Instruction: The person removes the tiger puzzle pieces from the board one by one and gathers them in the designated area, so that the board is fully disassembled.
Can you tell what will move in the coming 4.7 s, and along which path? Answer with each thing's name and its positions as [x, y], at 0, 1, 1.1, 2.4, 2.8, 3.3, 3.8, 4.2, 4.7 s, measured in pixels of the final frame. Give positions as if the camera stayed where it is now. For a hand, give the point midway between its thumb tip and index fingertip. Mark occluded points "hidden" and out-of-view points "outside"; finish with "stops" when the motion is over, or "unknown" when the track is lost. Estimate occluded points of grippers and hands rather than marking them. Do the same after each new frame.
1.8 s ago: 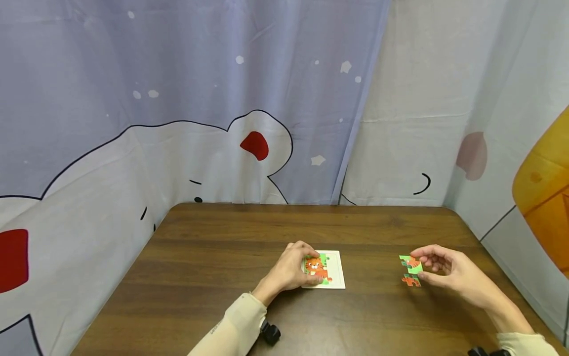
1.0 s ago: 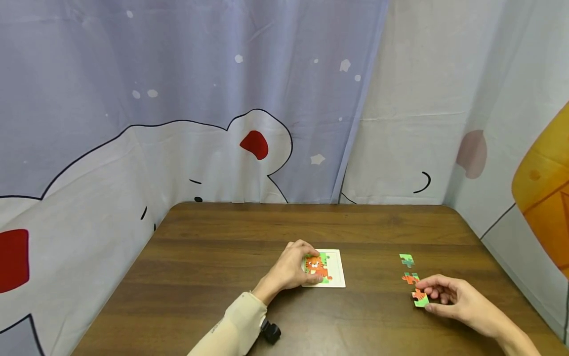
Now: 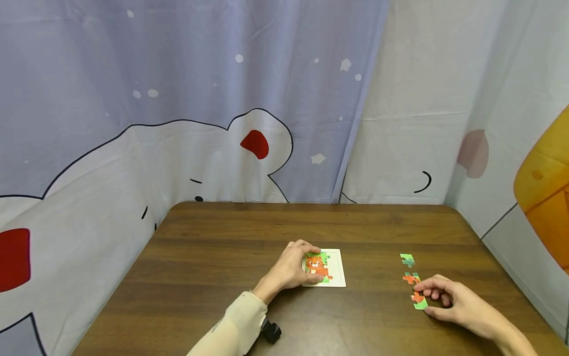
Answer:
right hand: [413, 297] [412, 268] [408, 264] [335, 239] [328, 243] [324, 251] [324, 255] stops

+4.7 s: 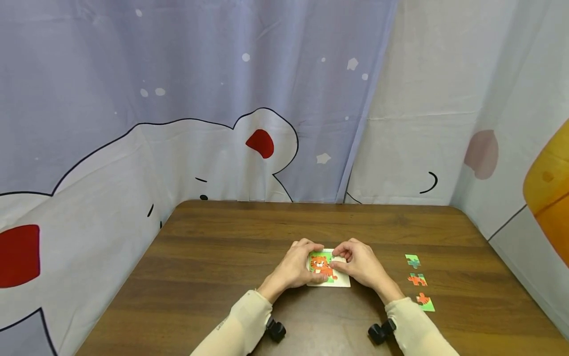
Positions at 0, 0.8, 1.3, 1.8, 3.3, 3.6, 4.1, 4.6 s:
mostly green edge puzzle piece: [326, 255] [327, 254] [328, 254] [326, 253] [344, 239] [366, 231] [388, 234] [386, 246]
right hand: [328, 259] [329, 258] [330, 256] [331, 253] [349, 241] [369, 234] [390, 237] [389, 246]

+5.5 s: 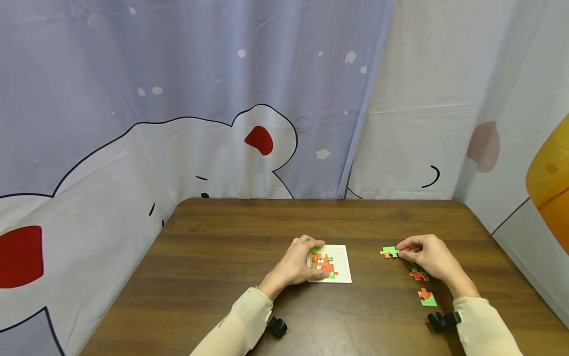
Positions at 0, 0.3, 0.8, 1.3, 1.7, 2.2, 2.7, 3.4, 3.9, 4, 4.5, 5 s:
right hand: [392, 251] [393, 248] [394, 232] [370, 224] [338, 234] [325, 252] [324, 260] stops

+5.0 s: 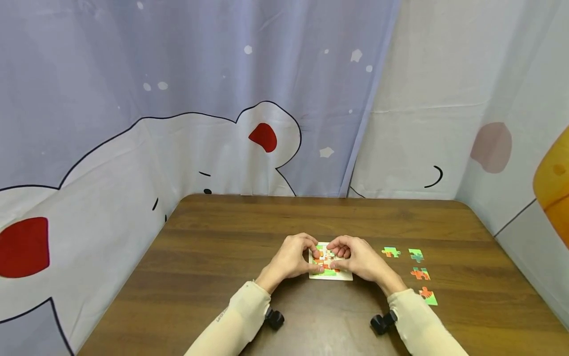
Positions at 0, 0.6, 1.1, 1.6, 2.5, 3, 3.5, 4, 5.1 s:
orange tiger-face puzzle piece: [328, 258] [328, 259] [329, 259] [333, 259] [346, 242] [378, 236] [397, 242] [396, 263] [397, 271]
right hand: [325, 256] [323, 254] [326, 256] [330, 254] [344, 241] [373, 235] [392, 240] [391, 259] [391, 268]

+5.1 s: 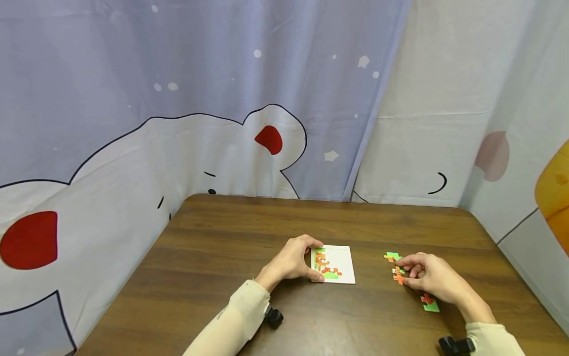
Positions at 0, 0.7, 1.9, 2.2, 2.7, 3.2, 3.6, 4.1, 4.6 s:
right hand: [393, 273] [392, 248] [341, 249] [335, 258] [331, 268] stops

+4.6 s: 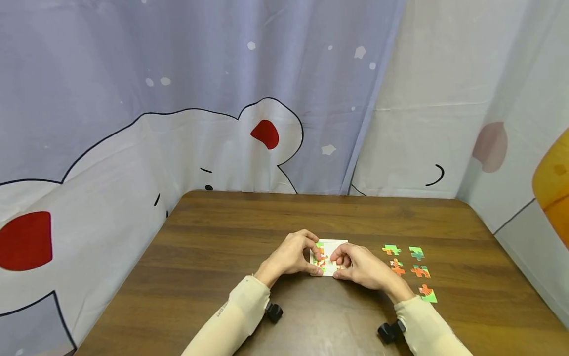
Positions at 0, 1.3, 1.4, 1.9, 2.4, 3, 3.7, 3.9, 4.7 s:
orange and green edge puzzle piece: [329, 267] [329, 266] [329, 265] [340, 252] [369, 241] [398, 250] [402, 283] [402, 287] [403, 289]
right hand: [329, 267] [329, 264] [329, 263] [340, 252] [366, 241] [396, 250] [400, 280] [400, 284] [399, 285]

